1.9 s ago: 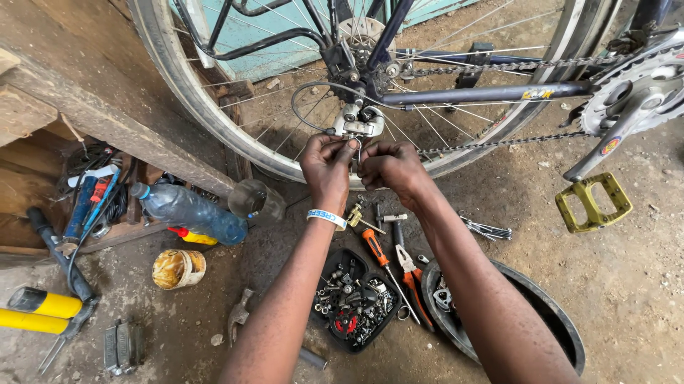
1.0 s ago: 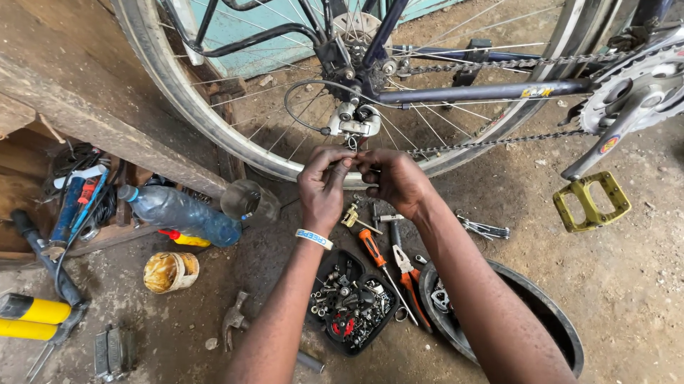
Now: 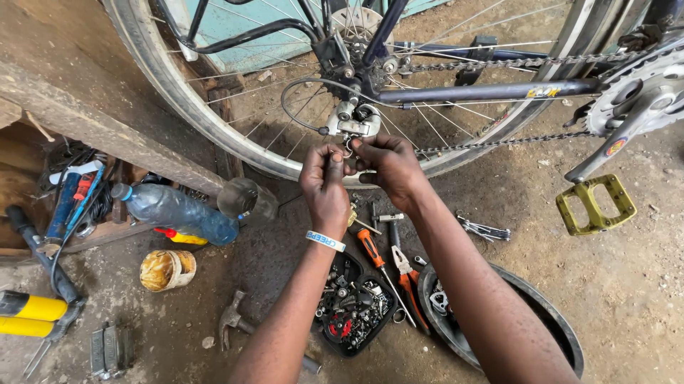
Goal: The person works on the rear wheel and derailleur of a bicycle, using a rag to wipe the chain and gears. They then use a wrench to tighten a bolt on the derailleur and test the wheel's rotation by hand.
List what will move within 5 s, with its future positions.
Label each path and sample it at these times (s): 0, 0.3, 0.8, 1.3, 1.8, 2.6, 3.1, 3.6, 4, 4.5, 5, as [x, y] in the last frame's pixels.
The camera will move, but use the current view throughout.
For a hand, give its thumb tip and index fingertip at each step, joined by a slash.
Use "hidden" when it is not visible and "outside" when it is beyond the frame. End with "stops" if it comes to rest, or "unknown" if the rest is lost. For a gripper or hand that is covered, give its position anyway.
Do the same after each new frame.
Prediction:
left hand: [336, 153]/[340, 157] [332, 154]/[336, 153] [345, 152]/[342, 146] [344, 152]/[348, 145] [346, 147]/[347, 143] [344, 141]/[346, 142] [341, 146]/[346, 151] [338, 147]/[343, 152] [348, 156]/[350, 153] [340, 162]/[334, 152] [302, 144]/[294, 144]
right hand: [351, 146]/[351, 147] [346, 142]/[348, 146] [349, 142]/[348, 146] [352, 142]/[353, 144] [354, 143]/[354, 143] [347, 148]/[347, 146] [364, 149]/[352, 143] [359, 141]/[355, 149] [359, 141]/[353, 148] [402, 174]/[409, 172] [417, 159]/[426, 160]

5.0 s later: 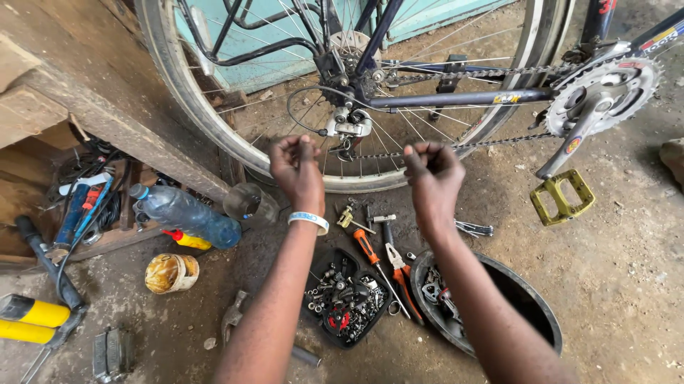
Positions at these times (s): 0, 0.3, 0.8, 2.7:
folding multi-tool: [474, 228] [474, 228] [474, 228] [458, 220]
bicycle crank with yellow pedal: [562, 196] [562, 196] [550, 208] [560, 192]
left hand: [306, 136]/[299, 137] [251, 42]/[242, 33] [317, 20]/[307, 41] [328, 66]/[301, 58]
right hand: [406, 147]/[413, 148] [395, 106]/[419, 97] [548, 221]/[547, 190] [468, 223]/[467, 212]

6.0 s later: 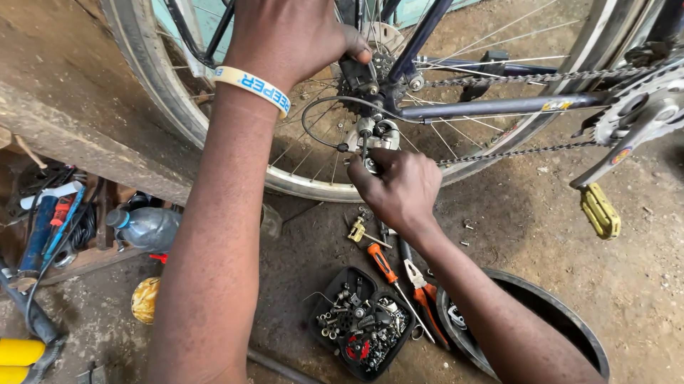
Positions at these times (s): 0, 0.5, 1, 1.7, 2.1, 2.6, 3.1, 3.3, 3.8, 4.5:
folding multi-tool: [369, 162] [370, 163] [493, 255] [577, 309] [594, 293] [578, 289] [552, 278] [537, 269] [527, 267] [518, 268]
small hex key: hidden hidden hidden [302, 149] [297, 144] [290, 120] [262, 134] [262, 143] hidden hidden
right hand: [355, 161]/[382, 188] [355, 162]/[383, 180] [479, 249]/[500, 257] [554, 322]/[578, 308] [569, 305]/[575, 294] [571, 308]/[575, 284] [563, 292]/[543, 271] [551, 276]/[529, 259] [550, 265]/[528, 259] [591, 183]/[595, 169]

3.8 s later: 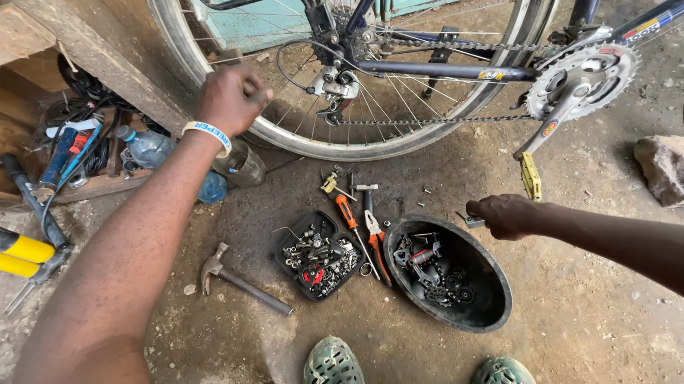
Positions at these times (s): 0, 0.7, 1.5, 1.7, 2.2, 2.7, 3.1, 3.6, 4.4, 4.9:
left hand: [270, 96]/[262, 96] [248, 129]/[251, 119] [251, 127]/[251, 114] [249, 129]/[249, 116] [252, 123]/[249, 116] [256, 125]/[256, 110] [265, 133]/[265, 118] [316, 195]/[302, 189] [396, 228]/[390, 235] [391, 232]/[385, 238]
right hand: [493, 220]/[476, 215] [516, 133]/[521, 123] [494, 108]/[501, 54] [497, 106]/[513, 71] [554, 122]/[556, 125] [568, 155]/[582, 137] [583, 156]/[601, 141] [592, 171]/[604, 159] [492, 279]/[494, 266] [497, 257]/[498, 240]

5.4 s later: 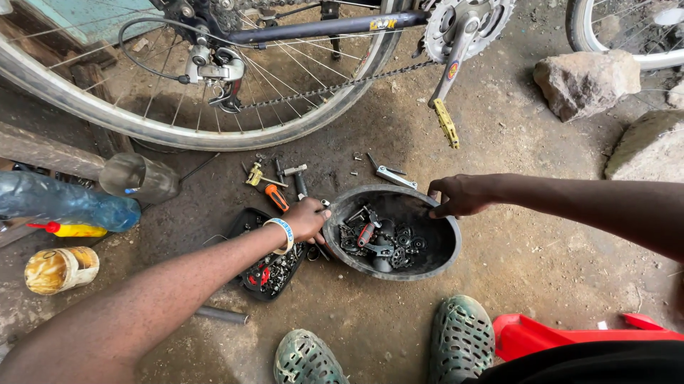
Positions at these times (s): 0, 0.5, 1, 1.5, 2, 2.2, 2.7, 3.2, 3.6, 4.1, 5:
black basin of bike parts: [391, 231] [389, 232] [386, 230] [388, 227] [390, 226] [389, 229] [387, 232] [390, 245] [377, 282] [357, 257] hidden
bicycle crank with yellow pedal: [446, 123] [446, 123] [446, 123] [446, 123] [446, 123] [446, 123] [446, 123] [446, 123] [446, 123] [446, 123] [447, 101]
left hand: [331, 215]/[329, 219] [328, 215]/[326, 218] [328, 216]/[319, 215] [330, 215]/[323, 213] [330, 215]/[323, 214] [330, 220]/[323, 218] [328, 221]/[324, 213] [332, 213]/[334, 211] [314, 256]/[322, 249] [253, 68]/[246, 34] outside
right hand: [431, 217]/[433, 202] [430, 215]/[431, 198] [415, 217]/[406, 212] [417, 231]/[413, 220] [424, 228]/[425, 222] [428, 233]/[417, 221] [447, 239]/[441, 210] [429, 237]/[439, 231] [424, 275]/[435, 268] [440, 221]/[444, 208] [422, 110]/[441, 99]

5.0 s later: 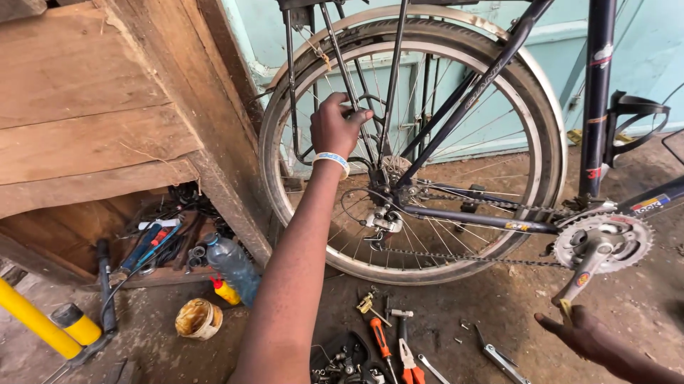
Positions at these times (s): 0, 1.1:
bicycle crank with yellow pedal: [566, 313] [547, 312]
left hand: [372, 112]/[346, 97] [379, 103]/[325, 44]
right hand: [538, 314]/[560, 309] [531, 302]/[540, 307]

